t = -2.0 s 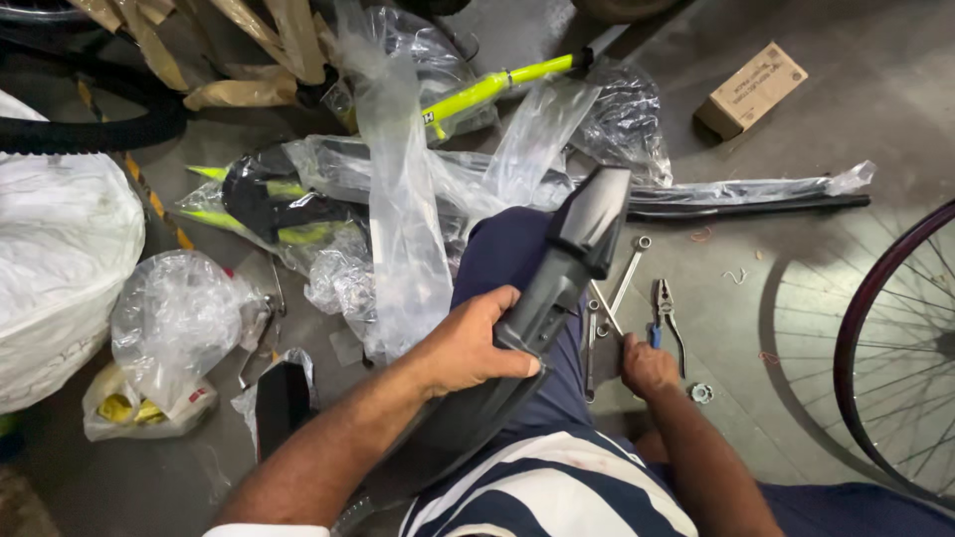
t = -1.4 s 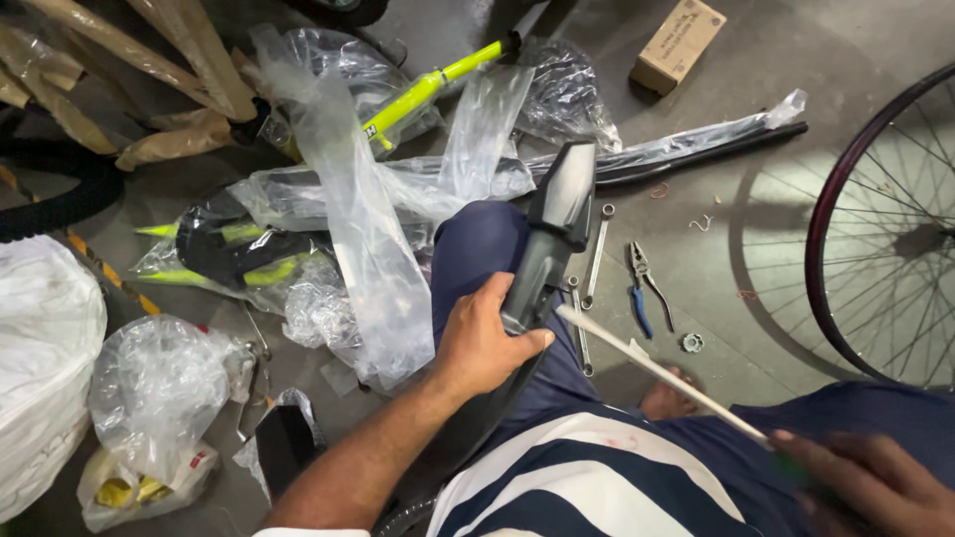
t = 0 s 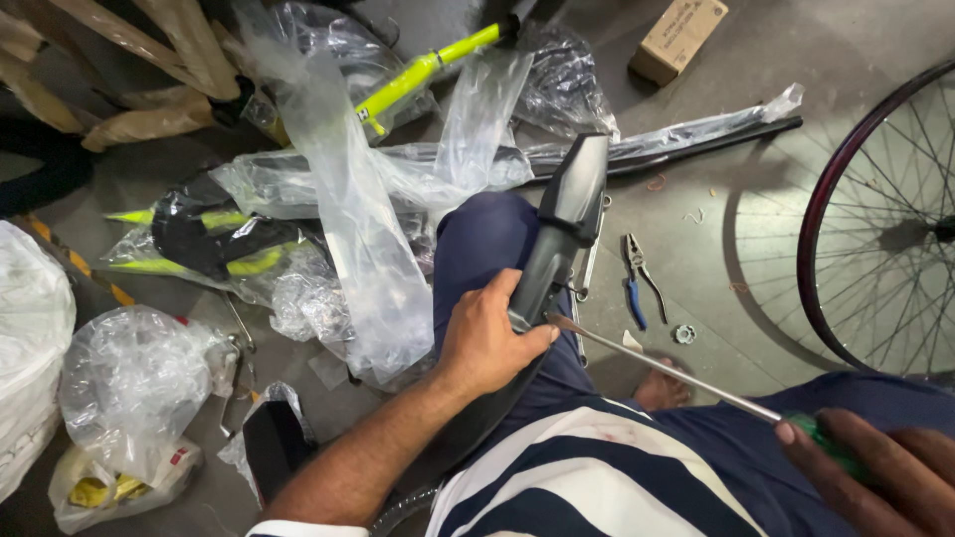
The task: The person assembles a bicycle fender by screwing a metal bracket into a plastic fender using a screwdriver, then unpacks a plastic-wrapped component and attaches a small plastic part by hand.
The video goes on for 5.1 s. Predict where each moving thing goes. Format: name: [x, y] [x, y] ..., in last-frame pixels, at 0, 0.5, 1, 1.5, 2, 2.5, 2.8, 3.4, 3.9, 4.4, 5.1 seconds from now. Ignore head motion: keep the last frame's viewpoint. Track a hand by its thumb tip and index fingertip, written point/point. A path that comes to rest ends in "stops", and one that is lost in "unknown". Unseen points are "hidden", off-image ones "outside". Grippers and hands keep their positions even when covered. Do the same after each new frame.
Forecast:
long green-handled screwdriver: [754, 409] [750, 427] [746, 435] [745, 444] [739, 450] [747, 449] [737, 457] [722, 459] [740, 437] [745, 428] [744, 445]
right hand: [820, 473]/[788, 443] [807, 481]/[781, 430] [807, 495]/[784, 452] [791, 482]/[798, 453] [796, 498]/[800, 464] [800, 513]/[803, 481] [782, 512]/[792, 480] [791, 510]/[789, 466] [793, 512]/[783, 458] [810, 474]/[813, 420] [787, 506]/[784, 489]

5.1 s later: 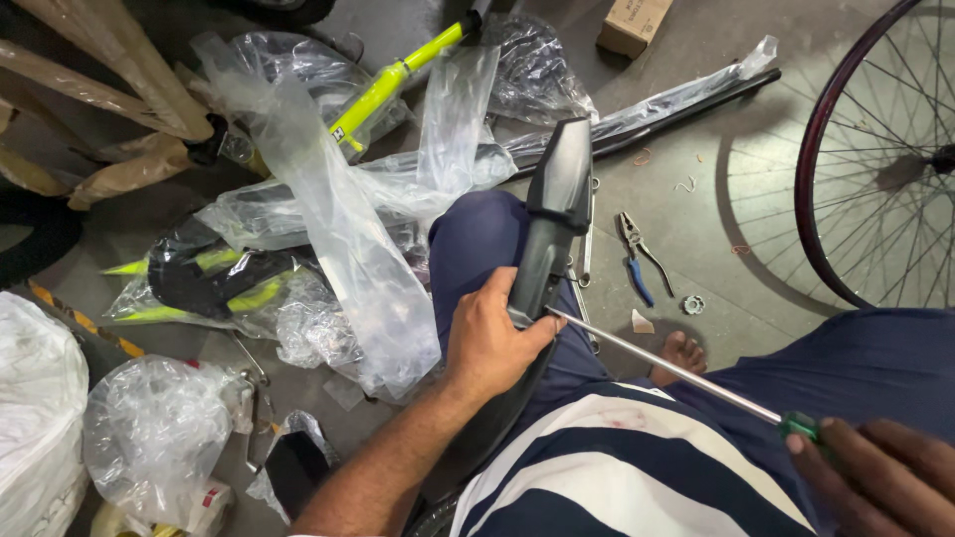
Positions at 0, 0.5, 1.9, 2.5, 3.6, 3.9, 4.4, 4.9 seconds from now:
long green-handled screwdriver: [754, 407] [760, 408] [759, 405] [767, 403] [762, 406] [777, 413] [770, 406] [777, 402]
right hand: [803, 462]/[798, 446] [834, 481]/[824, 422] [845, 446]/[836, 391] [817, 465]/[812, 426] [825, 438]/[822, 391] [822, 454]/[824, 428] [808, 489]/[799, 442] [824, 469]/[816, 434]

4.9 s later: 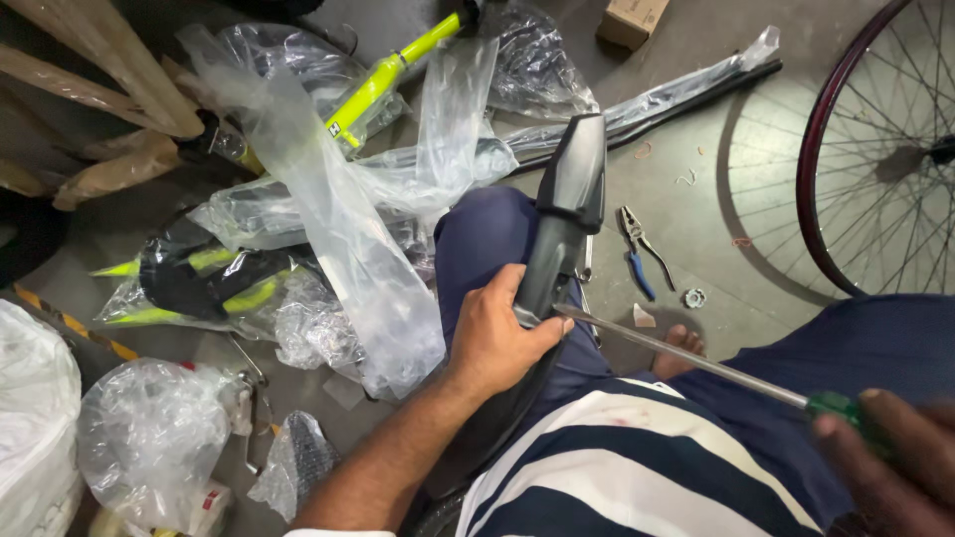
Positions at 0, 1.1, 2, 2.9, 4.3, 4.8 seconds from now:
long green-handled screwdriver: [776, 392] [754, 386] [780, 403] [774, 389] [787, 401] [775, 397]
left hand: [568, 319]/[532, 276] [554, 317]/[526, 286] [555, 322]/[525, 285] [559, 330]/[528, 300] [554, 336]/[542, 289] [561, 330]/[529, 293]
right hand: [824, 457]/[815, 423] [828, 428]/[814, 379] [847, 448]/[827, 408] [842, 410]/[833, 377] [850, 450]/[830, 400] [845, 436]/[816, 414]

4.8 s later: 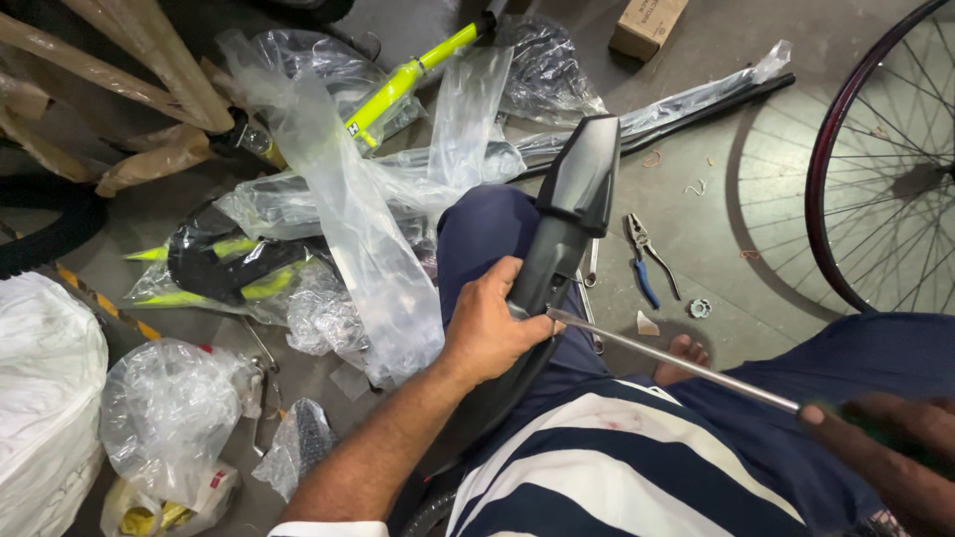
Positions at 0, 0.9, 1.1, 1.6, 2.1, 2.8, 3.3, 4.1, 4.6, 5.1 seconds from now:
long green-handled screwdriver: [773, 400] [783, 368] [762, 401] [754, 418] [758, 411] [765, 419] [770, 387] [747, 411] [755, 415] [745, 411]
right hand: [843, 442]/[813, 419] [812, 414]/[806, 377] [812, 426]/[815, 402] [812, 477]/[789, 436] [817, 472]/[803, 439] [802, 472]/[792, 428] [829, 426]/[821, 375] [795, 472]/[777, 431] [805, 472]/[786, 434] [790, 461]/[774, 416]

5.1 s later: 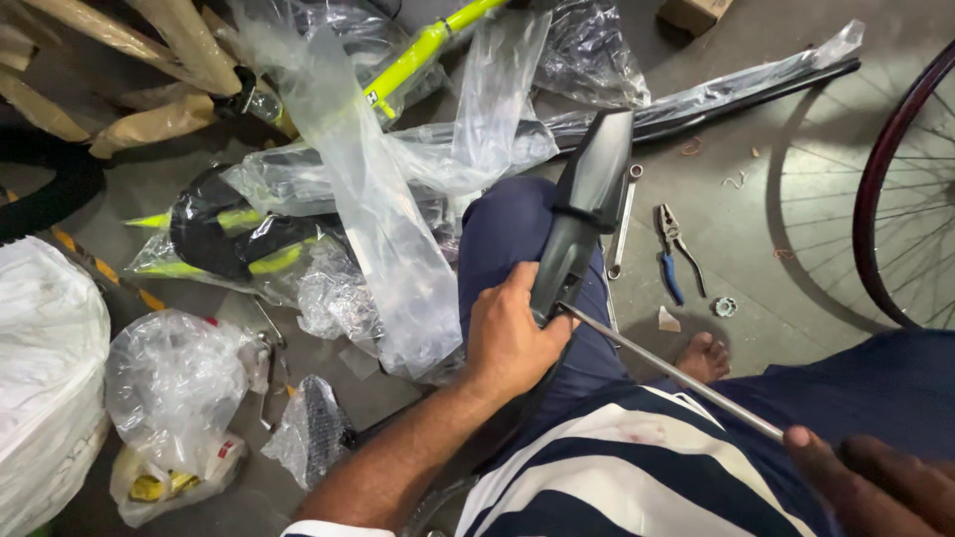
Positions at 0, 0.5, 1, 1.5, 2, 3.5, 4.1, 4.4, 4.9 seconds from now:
black plastic bicycle fender: [540, 316] [545, 310] [549, 302] [549, 305] [548, 307] [94, 178] [763, 217] [800, 208] [804, 222]
long green-handled screwdriver: [761, 425] [771, 409] [763, 412] [765, 413] [772, 412] [642, 259] stops
clear plastic sleeve: [498, 87] [498, 87] [498, 87] [498, 87] [498, 87] [498, 87] [498, 87] outside [527, 122]
left hand: [573, 310]/[544, 279] [581, 325]/[563, 281] [579, 319]/[572, 287] [587, 313]/[565, 291] [586, 310]/[557, 293] outside [436, 160]/[438, 148] [445, 11]/outside [434, 182]/[445, 131]
right hand: [806, 481]/[794, 434] [846, 476]/[821, 409] [837, 490]/[819, 436] [833, 482]/[816, 437] [839, 476]/[826, 443] [622, 253]/[659, 181] [736, 331]/[800, 273] [747, 336]/[821, 281] [755, 339]/[827, 286]

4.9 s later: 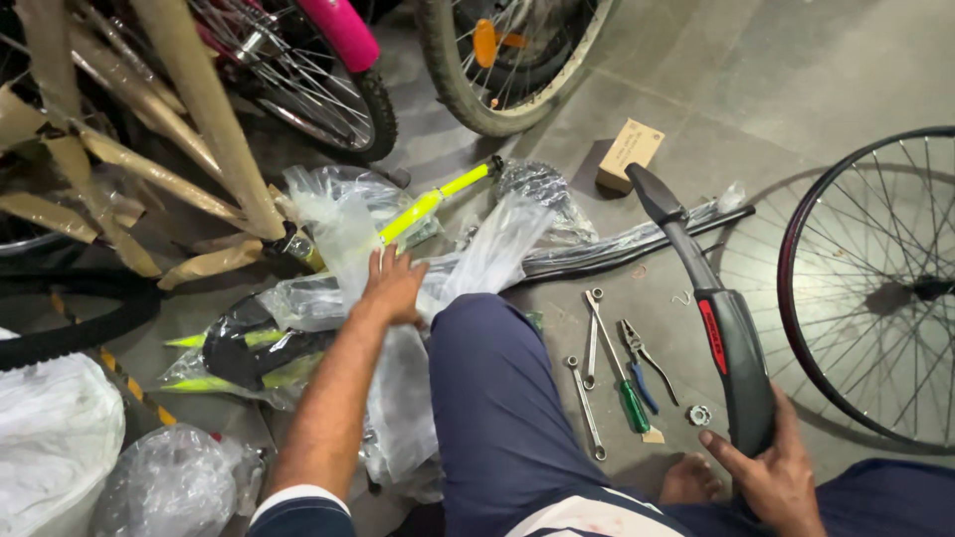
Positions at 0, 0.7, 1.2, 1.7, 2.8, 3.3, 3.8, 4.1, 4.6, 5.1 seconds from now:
black plastic bicycle fender: [728, 325] [698, 317] [746, 300] [849, 426] [744, 429] [733, 418] [699, 394] [699, 378] [672, 309] [640, 278]
clear plastic sleeve: [495, 251] [469, 250] [626, 128] [659, 246] [584, 259] [570, 247] [576, 270] [640, 273] [617, 212] [612, 215]
left hand: [419, 300]/[429, 259] [517, 220]/[512, 216] [615, 159]/[658, 103] [664, 283]/[655, 270] [684, 301]/[680, 300] [674, 314]/[704, 308] [683, 314]/[708, 309] [720, 359]/[748, 352] [659, 348]/[684, 336] [666, 403]/[679, 394]
right hand: [708, 436]/[765, 383] [682, 407]/[730, 373] [707, 410]/[771, 373] outside outside outside/[868, 518] outside/[803, 471] [729, 515]/[795, 436] [674, 462]/[775, 399] [634, 423]/[724, 364]

